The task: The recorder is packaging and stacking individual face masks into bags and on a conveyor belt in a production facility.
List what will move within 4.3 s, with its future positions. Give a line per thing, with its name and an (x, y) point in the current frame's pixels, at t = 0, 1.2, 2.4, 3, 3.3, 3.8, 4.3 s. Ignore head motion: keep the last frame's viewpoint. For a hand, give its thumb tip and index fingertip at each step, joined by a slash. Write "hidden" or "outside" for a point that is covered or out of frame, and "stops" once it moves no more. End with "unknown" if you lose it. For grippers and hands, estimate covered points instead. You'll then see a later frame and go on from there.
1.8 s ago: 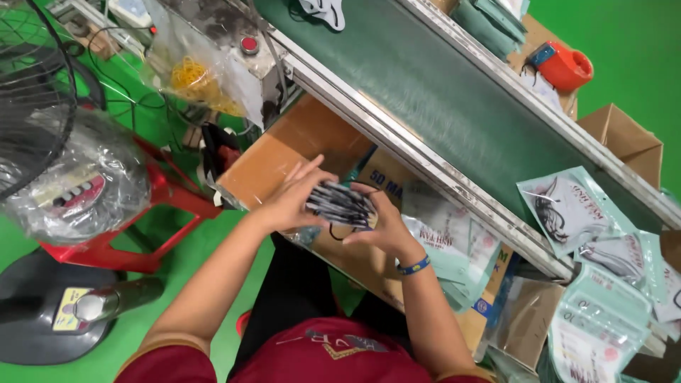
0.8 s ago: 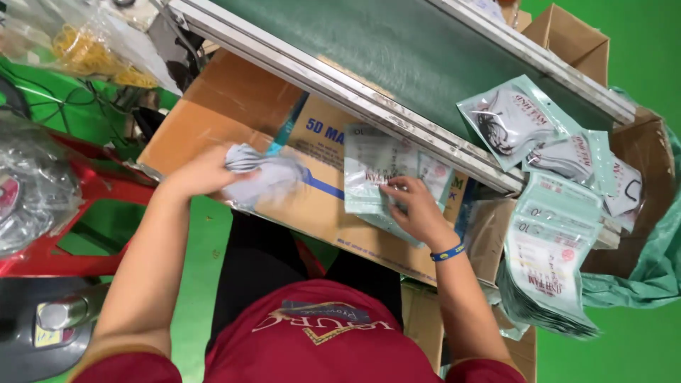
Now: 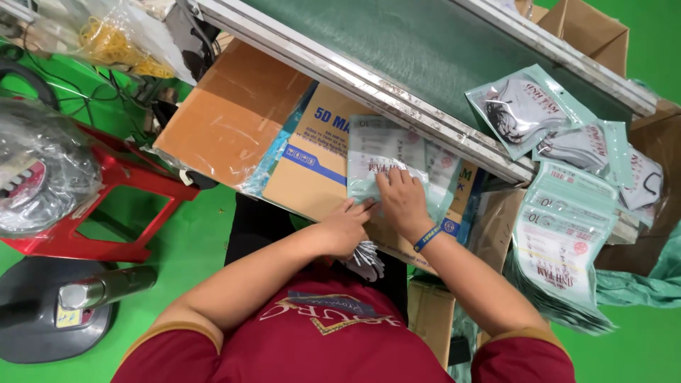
stack of gray face masks: (364, 259) (365, 255) (369, 265) (365, 241) (514, 105) (508, 109) (508, 109)
mint green mask pouch: (386, 160) (351, 250) (372, 256) (361, 229) (524, 96) (514, 109) (514, 109)
left hand: (348, 250)/(358, 241) (361, 257)/(369, 238) (336, 245)/(324, 235) (296, 198)/(297, 195) (305, 194)/(305, 188) (330, 222)/(332, 212) (341, 198)/(344, 185)
right hand: (382, 197)/(379, 179) (357, 241)/(366, 196) (414, 232)/(412, 225) (392, 248)/(391, 216) (497, 164)/(512, 145) unknown

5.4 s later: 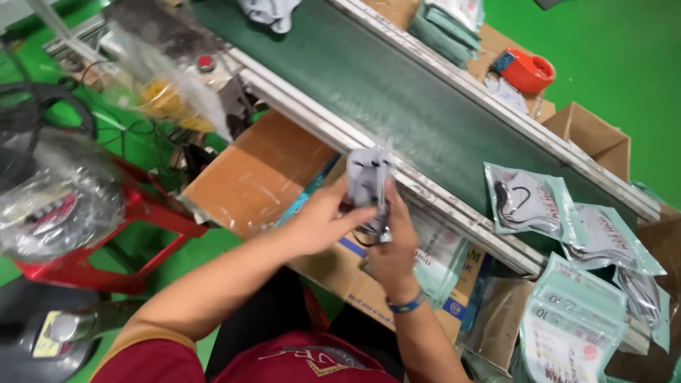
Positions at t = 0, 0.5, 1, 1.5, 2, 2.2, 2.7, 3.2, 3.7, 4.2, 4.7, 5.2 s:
stack of gray face masks: (368, 189) (311, 216) (320, 234) (341, 272) (391, 318) (388, 319) (388, 260) (385, 269) (379, 312) (380, 326) (368, 316) (411, 249)
mint green mask pouch: (436, 253) (436, 253) (436, 253) (436, 253) (415, 237) (420, 235) (433, 239) (381, 264) (386, 297) (386, 314) (366, 300) (410, 224)
pile of empty mint pouches: (438, 257) (438, 257) (438, 257) (438, 257) (438, 257) (438, 257) (438, 257) (438, 257) (438, 257) (438, 257) (438, 257) (413, 246)
left hand: (366, 204)/(362, 163) (307, 238)/(315, 194) (321, 251)/(328, 205) (317, 297)/(328, 253) (359, 312)/(376, 295) (352, 306)/(373, 299) (358, 259)/(379, 244) (359, 295)/(370, 284) (372, 296)/(373, 260) (364, 309)/(360, 299) (349, 290)/(339, 285) (313, 241)/(319, 224)
right hand: (373, 232)/(393, 188) (318, 238)/(329, 203) (337, 250)/(340, 219) (339, 289)/(340, 271) (398, 270)/(402, 268) (404, 263)/(407, 253) (427, 259)/(420, 245) (347, 299)/(354, 269) (396, 292)/(394, 285) (405, 310)/(405, 302) (399, 321)/(402, 292) (463, 247)/(472, 227)

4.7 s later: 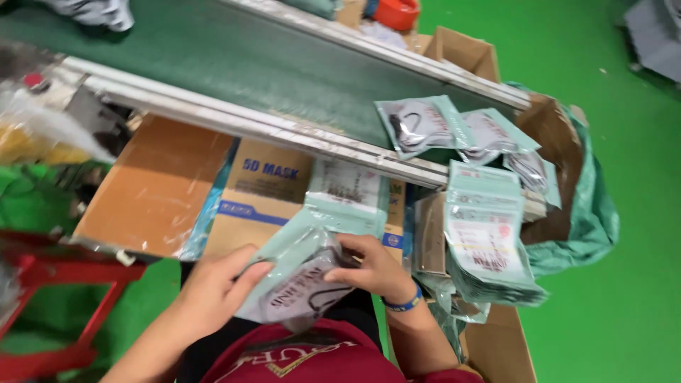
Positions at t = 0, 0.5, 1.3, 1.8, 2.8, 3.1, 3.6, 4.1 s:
stack of gray face masks: (303, 285) (322, 207) (374, 131) stops
mint green mask pouch: (298, 271) (317, 185) (373, 129) stops
pile of empty mint pouches: (348, 194) (331, 197) (297, 204) (348, 212) (306, 236) (269, 259) stops
stack of gray face masks: (96, 11) (96, 11) (96, 11) (96, 11) (153, 16) (211, 60) (182, 238) (206, 258)
left hand: (269, 270)/(259, 270) (219, 240)/(221, 221) (278, 227)/(252, 200) (324, 224)/(319, 189) (189, 32)/(183, 15) (232, 68)/(223, 62) (228, 246)/(202, 177) (237, 258)/(223, 212)
right hand: (329, 276)/(323, 249) (361, 186)/(364, 164) (327, 218)/(352, 192) (367, 242)/(387, 225) unknown

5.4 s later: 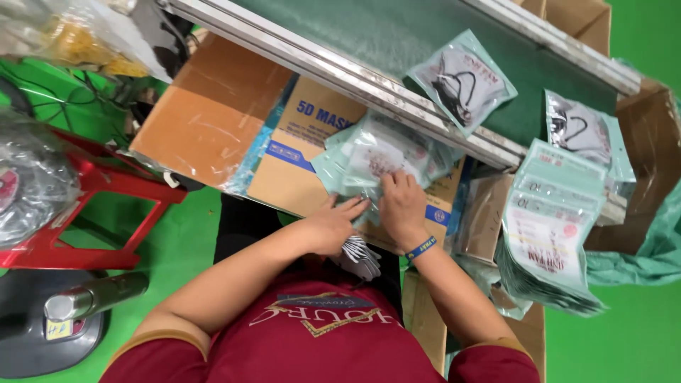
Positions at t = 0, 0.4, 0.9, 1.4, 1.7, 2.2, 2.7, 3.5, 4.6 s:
stack of gray face masks: (360, 257) (363, 230) (360, 189) (358, 232) (354, 240) (361, 255) (363, 259) (364, 265) (490, 84)
mint green mask pouch: (385, 160) (392, 166) (390, 184) (359, 225) (355, 233) (361, 248) (364, 252) (368, 258) (479, 84)
left hand: (335, 250)/(358, 235) (345, 237)/(351, 224) (343, 207)/(352, 192) (347, 235)/(340, 225) (345, 228)/(343, 208) (357, 241)/(354, 226) (350, 246)/(350, 234) (345, 253)/(341, 242) outside
right hand: (381, 195)/(380, 183) (386, 176)/(375, 170) (347, 208)/(356, 170) (363, 229)/(359, 210) (367, 223)/(363, 214) (378, 236)/(377, 227) (382, 239)/(380, 230) (394, 247)/(393, 240) unknown

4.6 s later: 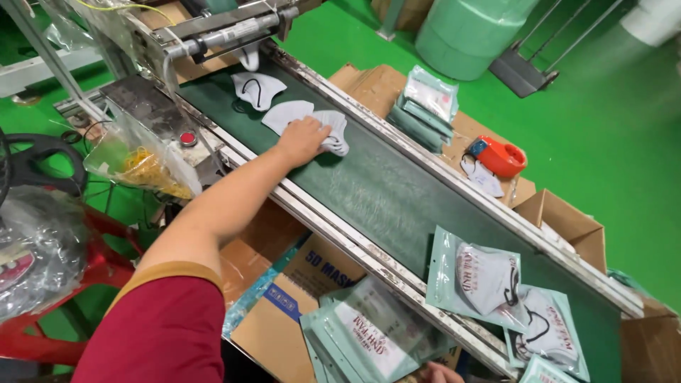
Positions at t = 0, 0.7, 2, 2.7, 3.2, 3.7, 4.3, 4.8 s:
stack of gray face masks: (309, 126) (290, 283) (257, 295) outside outside outside outside outside
mint green mask pouch: (370, 330) (370, 330) (370, 330) (377, 326) (368, 341) (362, 365) (365, 353) (330, 377)
left hand: (325, 151)/(327, 133) (284, 300)/(284, 251) (245, 327)/(259, 268) outside/(317, 377) outside/(328, 379) (279, 371)/(301, 347) (289, 348)/(328, 329) (313, 382)/(326, 366)

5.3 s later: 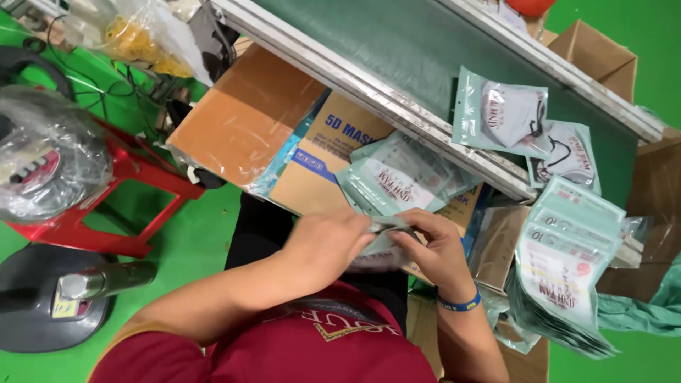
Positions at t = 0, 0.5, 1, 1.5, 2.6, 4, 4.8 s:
stack of gray face masks: (378, 252) (384, 265) (383, 275) (472, 210) (526, 158) stops
mint green mask pouch: (380, 244) (384, 256) (383, 263) (472, 192) (524, 150) stops
stack of gray face masks: hidden (335, 7) (335, 7) (335, 7) (366, 71) (296, 173) (363, 255)
left hand: (367, 242)/(364, 229) (368, 246)/(361, 237) (364, 244)/(346, 234) (361, 182)/(351, 165) (373, 83)/(359, 40) (291, 188)/(293, 145) (348, 255)/(363, 232)
right hand: (393, 238)/(392, 226) (410, 243)/(409, 236) (428, 234)/(427, 229) (508, 155)/(512, 177) (339, 130)/(380, 77) (300, 201)/(305, 170) (382, 216)/(387, 210)

